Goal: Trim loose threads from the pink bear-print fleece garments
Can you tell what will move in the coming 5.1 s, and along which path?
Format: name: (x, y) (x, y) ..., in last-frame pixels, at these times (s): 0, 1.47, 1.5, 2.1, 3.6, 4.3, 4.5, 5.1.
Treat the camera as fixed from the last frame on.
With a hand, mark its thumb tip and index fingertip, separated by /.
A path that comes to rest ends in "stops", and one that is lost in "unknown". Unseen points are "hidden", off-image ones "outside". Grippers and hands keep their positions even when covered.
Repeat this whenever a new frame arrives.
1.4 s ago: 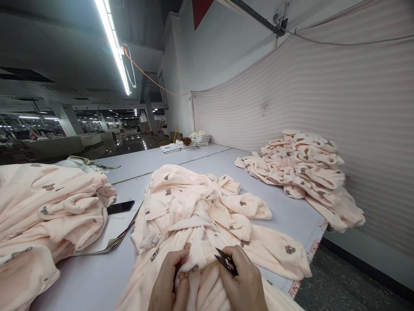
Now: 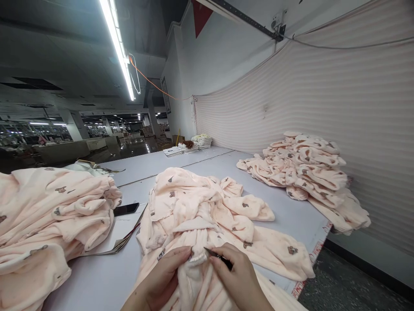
black thread snips: (220, 258) (220, 265) (219, 264) (230, 264) (249, 254) (253, 283) (248, 276) (229, 285)
pink bear-print fleece garment: (197, 244) (197, 247) (198, 246) (205, 248) (208, 247) (206, 255) (208, 254) (204, 253)
left hand: (193, 251)/(201, 250) (193, 249)/(203, 245) (193, 249)/(203, 245) (203, 248)/(205, 259) (214, 256)/(213, 251) (174, 256)/(182, 255) (218, 293)/(218, 281) (207, 268)/(213, 263)
right hand: (212, 260)/(208, 256) (213, 269)/(208, 252) (213, 267)/(208, 253) (215, 258)/(222, 273) (244, 249)/(242, 256) (243, 278)/(240, 270) (237, 275)/(233, 266) (223, 286)/(218, 274)

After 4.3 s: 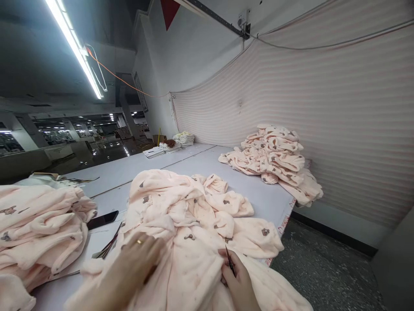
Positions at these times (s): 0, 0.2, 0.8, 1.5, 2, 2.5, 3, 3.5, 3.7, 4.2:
black thread snips: (230, 261) (224, 255) (206, 267) (205, 270) (207, 254) (204, 266) (199, 265) (219, 249) (226, 259) (221, 269)
pink bear-print fleece garment: (186, 246) (187, 245) (182, 244) (181, 246) (180, 247) (178, 246) (178, 249) (181, 248) (177, 257) (171, 254)
left hand: (153, 254)/(162, 252) (197, 277)/(197, 267) (185, 258)/(191, 252) (183, 261)/(185, 253) (175, 255)/(179, 253) (176, 252)/(182, 255) (183, 255)/(188, 257) (198, 274)/(199, 264) (165, 243)/(172, 237) (133, 224)/(125, 232)
right hand: (221, 259)/(219, 253) (215, 257)/(211, 250) (201, 269)/(197, 260) (197, 269)/(192, 265) (202, 256)/(203, 261) (196, 264)/(193, 261) (196, 266)/(193, 262) (221, 251)/(221, 261) (221, 262)/(221, 272) (215, 271)/(214, 276)

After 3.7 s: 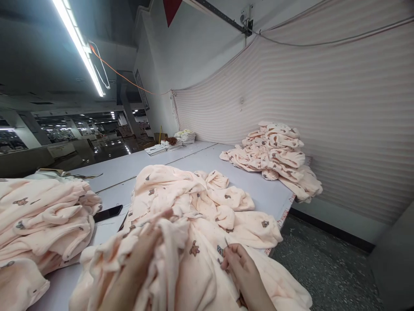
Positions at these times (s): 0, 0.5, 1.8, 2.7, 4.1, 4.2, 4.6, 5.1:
black thread snips: (228, 245) (223, 256) (196, 267) (190, 252) (193, 257) (194, 260) (192, 257) (215, 253)
pink bear-print fleece garment: (182, 242) (177, 241) (174, 250) (169, 247) (168, 250) (169, 249) (170, 249) (171, 256)
left hand: (171, 229)/(177, 225) (141, 212)/(134, 219) (164, 264)/(165, 263) (162, 255)/(170, 258) (158, 246)/(176, 259) unknown
right hand: (224, 248)/(223, 257) (217, 257)/(216, 261) (193, 269)/(188, 270) (189, 255)/(189, 255) (188, 259)/(182, 257) (189, 260)/(184, 257) (186, 260)/(182, 257) (203, 257)/(202, 251)

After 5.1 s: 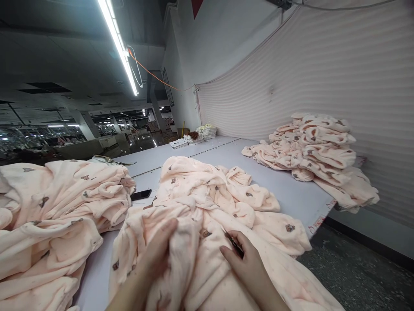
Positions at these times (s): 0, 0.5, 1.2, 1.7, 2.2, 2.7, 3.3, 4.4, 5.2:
black thread snips: (234, 244) (221, 224) (246, 188) (238, 182) (246, 209) (250, 224) (232, 239) (229, 236) (232, 248)
pink bear-print fleece garment: (193, 238) (198, 243) (210, 199) (217, 192) (212, 214) (203, 236) (201, 234) (206, 229) (195, 232)
left hand: (179, 218)/(185, 218) (187, 231)/(193, 216) (217, 208)/(217, 207) (213, 181)/(211, 180) (197, 228)/(192, 223) (188, 253)/(196, 235) (211, 265)/(195, 250) (199, 240)/(218, 238) (129, 247)/(136, 245)
right hand: (222, 245)/(222, 239) (214, 224)/(215, 232) (243, 188)/(243, 187) (239, 183)/(235, 185) (236, 206)/(233, 217) (244, 230)/(240, 229) (232, 241)/(225, 239) (227, 239)/(221, 240) (233, 252)/(230, 253)

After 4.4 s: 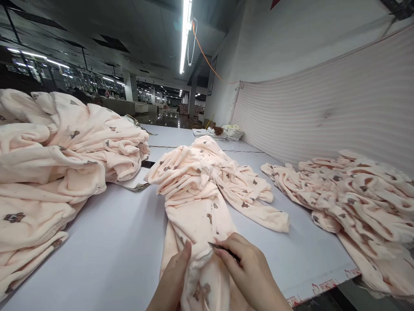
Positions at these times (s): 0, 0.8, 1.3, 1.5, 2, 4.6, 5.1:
black thread snips: (223, 250) (219, 262) (248, 243) (261, 235) (284, 258) (239, 251) (248, 233)
pink bear-print fleece garment: (202, 229) (189, 226) (207, 224) (209, 226) (214, 229) (197, 216) (202, 214)
left hand: (191, 238)/(209, 245) (124, 208)/(130, 210) (220, 284)/(226, 263) (210, 268)/(217, 270) (208, 279)/(217, 265) unknown
right hand: (220, 252)/(213, 249) (219, 266)/(215, 265) unknown

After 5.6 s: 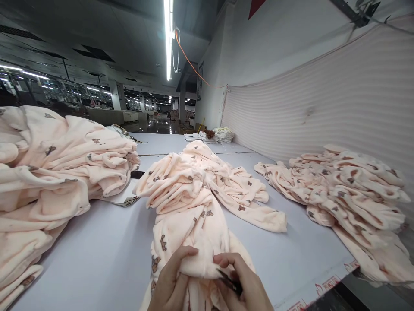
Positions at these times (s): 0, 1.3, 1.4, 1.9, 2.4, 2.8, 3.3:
black thread snips: (230, 282) (208, 260) (211, 262) (236, 248) (241, 239) (246, 252) (264, 254)
pink bear-print fleece garment: (197, 233) (192, 234) (192, 233) (192, 235) (198, 231) (201, 239) (210, 248)
left hand: (185, 260)/(191, 251) (194, 257)/(204, 253) (193, 255)/(206, 253) (190, 246)/(207, 246) (194, 234)/(210, 239) (191, 236)/(209, 245) (213, 280)/(221, 282)
right hand: (223, 281)/(219, 268) (217, 266)/(208, 255) (217, 268)/(209, 255) (225, 257)/(224, 245) (237, 237)/(237, 240) (236, 253)/(238, 256) (252, 256)/(250, 257)

